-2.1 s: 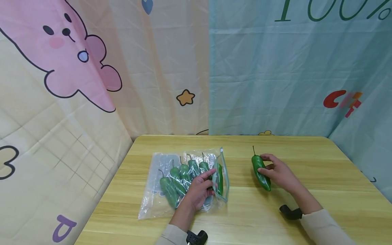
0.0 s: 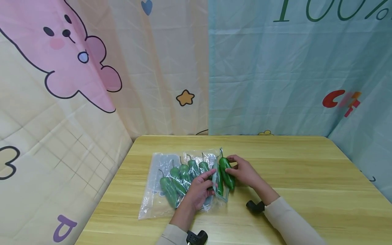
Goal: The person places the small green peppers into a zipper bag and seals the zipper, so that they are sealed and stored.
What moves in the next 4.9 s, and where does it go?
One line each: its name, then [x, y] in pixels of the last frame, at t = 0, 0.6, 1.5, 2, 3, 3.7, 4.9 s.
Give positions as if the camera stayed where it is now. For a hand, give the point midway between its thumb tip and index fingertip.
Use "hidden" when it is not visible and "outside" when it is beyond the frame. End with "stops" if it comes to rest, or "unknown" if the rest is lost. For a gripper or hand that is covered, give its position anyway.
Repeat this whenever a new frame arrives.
small green pepper: [227, 174] [226, 175] [224, 177] [223, 178] [219, 178] [216, 178] [217, 175]

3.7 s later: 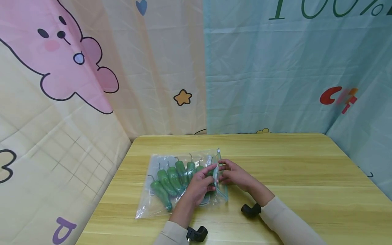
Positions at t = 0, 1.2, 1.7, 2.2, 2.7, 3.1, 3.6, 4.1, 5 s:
left hand: [216, 173] [221, 177] [224, 182] [226, 185] [230, 192] [230, 193] [218, 151] [221, 149] [220, 152]
right hand: [218, 169] [226, 160] [221, 157] stops

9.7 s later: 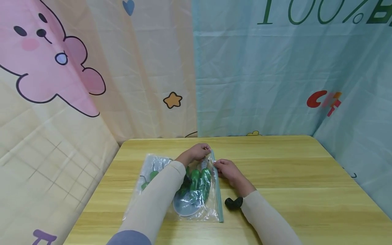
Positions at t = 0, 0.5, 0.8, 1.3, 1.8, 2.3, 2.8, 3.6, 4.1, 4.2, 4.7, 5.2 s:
right hand: [213, 166] [213, 167] [213, 167] [213, 169] [213, 170] [213, 171] [214, 173] [214, 175] [214, 176] [214, 177] stops

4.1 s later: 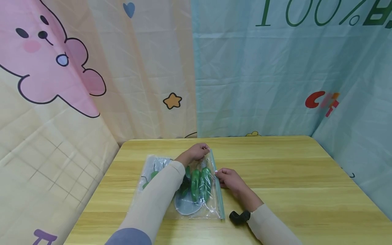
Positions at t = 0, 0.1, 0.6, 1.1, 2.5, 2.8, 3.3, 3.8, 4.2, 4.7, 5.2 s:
right hand: [214, 176] [214, 177] [214, 178] [214, 180] [215, 182] [216, 184] [216, 187] [216, 189] [217, 191] [217, 193] [218, 195]

